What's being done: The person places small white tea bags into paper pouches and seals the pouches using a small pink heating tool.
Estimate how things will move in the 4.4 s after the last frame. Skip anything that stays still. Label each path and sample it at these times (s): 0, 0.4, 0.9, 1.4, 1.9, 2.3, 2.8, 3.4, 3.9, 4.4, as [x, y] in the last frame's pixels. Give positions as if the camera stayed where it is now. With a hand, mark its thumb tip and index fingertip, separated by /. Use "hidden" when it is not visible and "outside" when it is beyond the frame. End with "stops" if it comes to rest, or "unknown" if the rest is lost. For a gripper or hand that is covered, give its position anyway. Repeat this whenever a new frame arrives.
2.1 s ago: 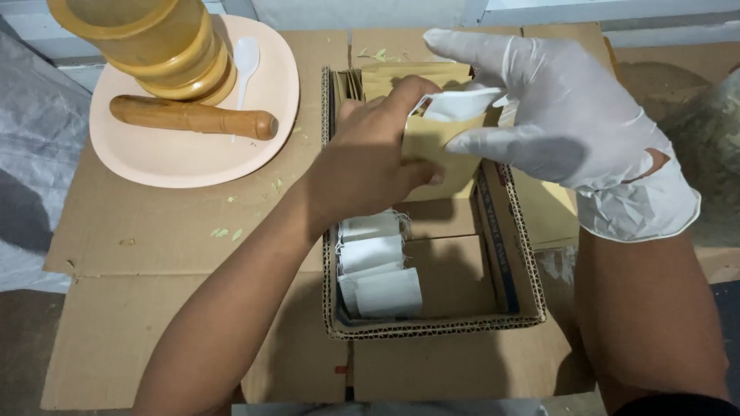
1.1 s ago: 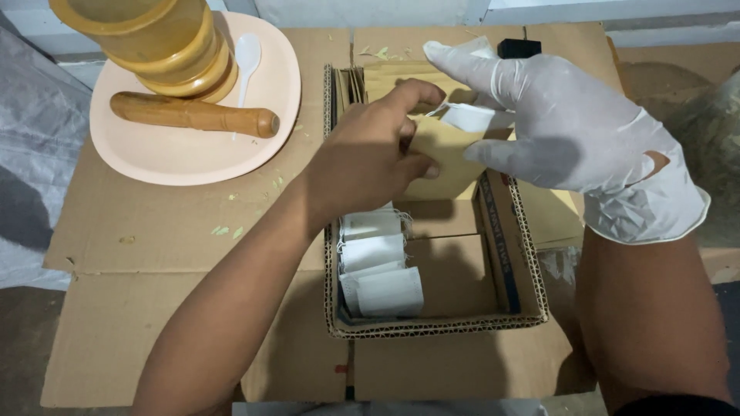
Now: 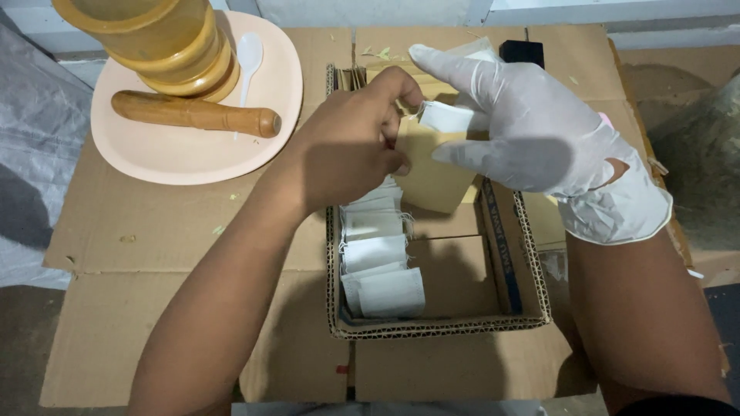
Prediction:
white tea bag: [449, 118] [457, 126] [461, 144] [458, 136] [482, 110] [464, 125] [466, 107] hidden hidden hidden
brown paper pouch: [438, 169] [443, 168] [444, 173] [442, 166] [456, 148] [444, 152] [445, 129] [445, 153] stops
left hand: [402, 163]/[415, 116] [423, 163]/[432, 127] [426, 176]/[430, 119] [432, 162]/[426, 122] [428, 183]/[441, 120] [432, 174]/[421, 134] [421, 145]/[411, 141] [431, 158]/[408, 148] stops
right hand: [438, 148]/[422, 48] [463, 153]/[421, 64] [461, 176]/[434, 53] [456, 171]/[433, 41] [469, 157]/[459, 18] [460, 161]/[428, 44] [460, 146]/[452, 6] [463, 150]/[443, 34] [458, 145]/[437, 38] [466, 140]/[449, 27]

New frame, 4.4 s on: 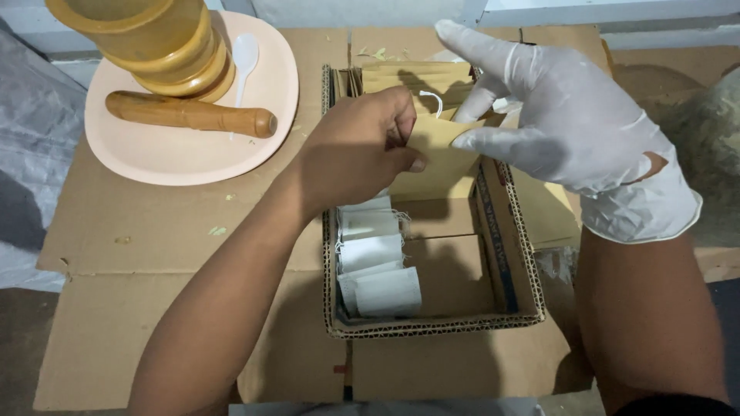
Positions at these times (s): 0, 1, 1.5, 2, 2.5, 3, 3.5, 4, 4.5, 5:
brown paper pouch: [443, 156] [443, 153] [444, 146] [441, 164] [444, 182] [449, 182] [449, 174] [453, 172] [442, 169] [438, 161]
left hand: [424, 161]/[399, 145] [426, 157]/[401, 146] [416, 157]/[394, 143] [429, 154]/[424, 145] [431, 168]/[420, 167] [440, 171]/[431, 167] [426, 163]/[419, 165] [443, 170]/[436, 157] [407, 159]/[412, 128] [414, 157]/[410, 119]
right hand: [461, 139]/[444, 28] [461, 139]/[439, 30] [476, 122]/[461, 45] [474, 138]/[438, 70] [455, 154]/[420, 82] [462, 145]/[421, 83] [472, 140]/[439, 70] [481, 136]/[440, 87] [486, 133]/[442, 80] [464, 139]/[440, 69]

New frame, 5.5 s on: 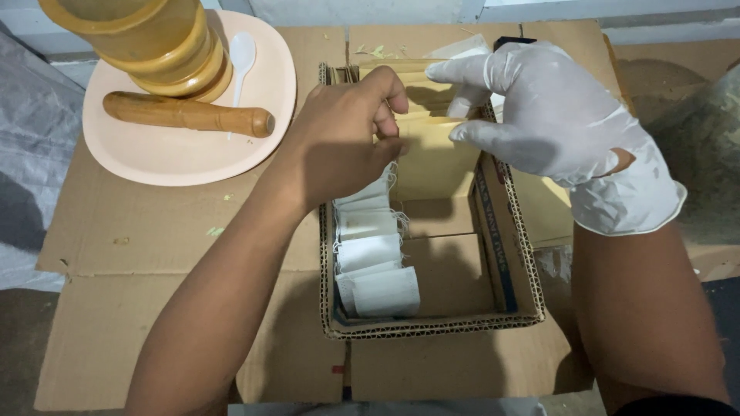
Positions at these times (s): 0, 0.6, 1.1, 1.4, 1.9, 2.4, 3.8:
brown paper pouch: [432, 158] [450, 173] stops
pink heat sealer: hidden hidden [634, 137] [643, 139] [653, 143] [621, 149] [640, 126]
left hand: [420, 145]/[402, 119] [407, 144]/[397, 107] [454, 200]/[453, 94] [520, 199]/[500, 125] [599, 219]/[606, 112] [614, 236]/[586, 160] [542, 164]/[565, 115]
right hand: [464, 124]/[432, 75] [466, 127]/[440, 62] [462, 184]/[455, 127] [514, 182]/[520, 125] [608, 168]/[617, 133] [593, 180]/[614, 147] [594, 169]/[575, 116]

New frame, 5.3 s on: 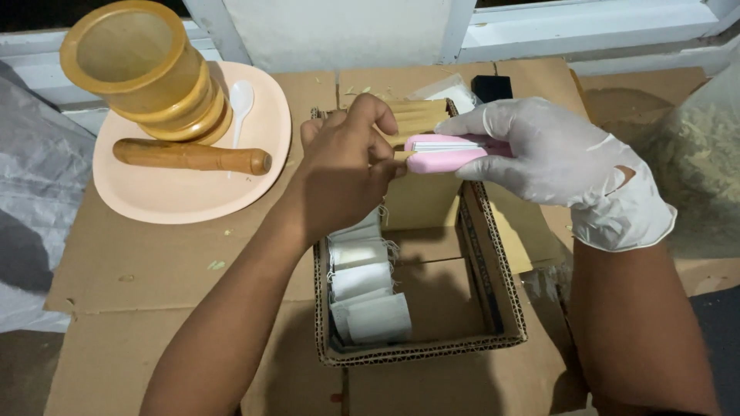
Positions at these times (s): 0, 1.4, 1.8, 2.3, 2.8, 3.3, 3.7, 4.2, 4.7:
brown paper pouch: [421, 195] [424, 195] [422, 200] [423, 200] [423, 200] [422, 198] [418, 204] stops
pink heat sealer: [457, 153] [439, 157] [437, 164] [436, 163] [435, 164] [434, 161] [432, 161] [429, 169] [424, 162]
left hand: [400, 166]/[393, 140] [408, 209]/[395, 132] [407, 195]/[397, 132] [406, 198]/[398, 146] [408, 197]/[399, 145] [405, 198]/[400, 155] [401, 197]/[398, 164] [419, 201]/[412, 169] [417, 191]/[409, 165]
right hand: [467, 168]/[431, 138] [448, 169]/[417, 144] [443, 181]/[413, 157] [443, 177]/[411, 153] [441, 179]/[415, 161] [441, 172]/[414, 156] [429, 175]/[412, 155] [436, 175]/[428, 148] [433, 171]/[422, 155]

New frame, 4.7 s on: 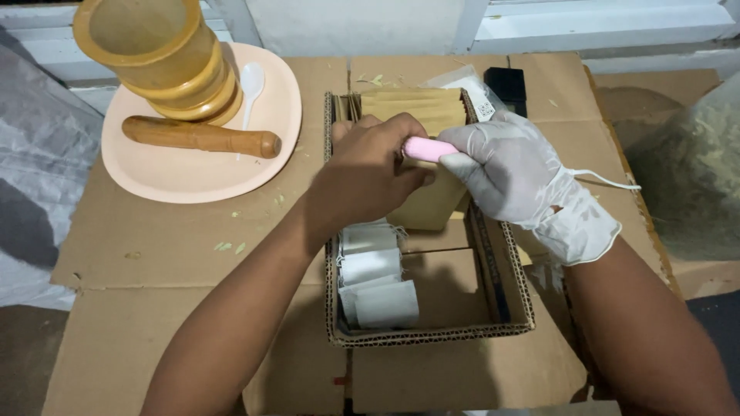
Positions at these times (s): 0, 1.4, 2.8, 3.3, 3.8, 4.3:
brown paper pouch: [430, 196] [435, 191] [433, 197] [432, 198] [434, 200] [455, 202]
pink heat sealer: [437, 150] [437, 149] [436, 152] [435, 153] [437, 155] [453, 158]
left hand: [428, 180]/[421, 152] [429, 176]/[414, 157] [443, 184]/[416, 159] [438, 182]/[413, 163] [440, 184]/[415, 161] [484, 168]/[434, 136]
right hand: [445, 160]/[435, 143] [441, 156]/[420, 153] [435, 166]/[411, 151] [435, 165]/[414, 151] [439, 165]/[416, 153] [437, 157]/[439, 185]

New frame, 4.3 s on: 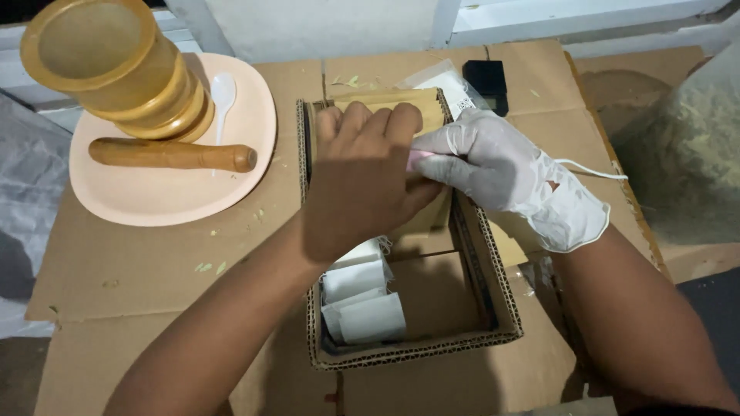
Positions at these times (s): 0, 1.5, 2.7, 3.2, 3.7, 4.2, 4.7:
brown paper pouch: [430, 206] [412, 199] stops
left hand: [457, 169]/[405, 139] [407, 196]/[384, 176] [394, 195]/[392, 148] [395, 195]/[394, 150] [395, 197]/[395, 152] stops
right hand: [407, 161]/[413, 190] [408, 167]/[381, 165] [410, 163]/[376, 159] [409, 164]/[378, 159] [408, 165]/[378, 157] stops

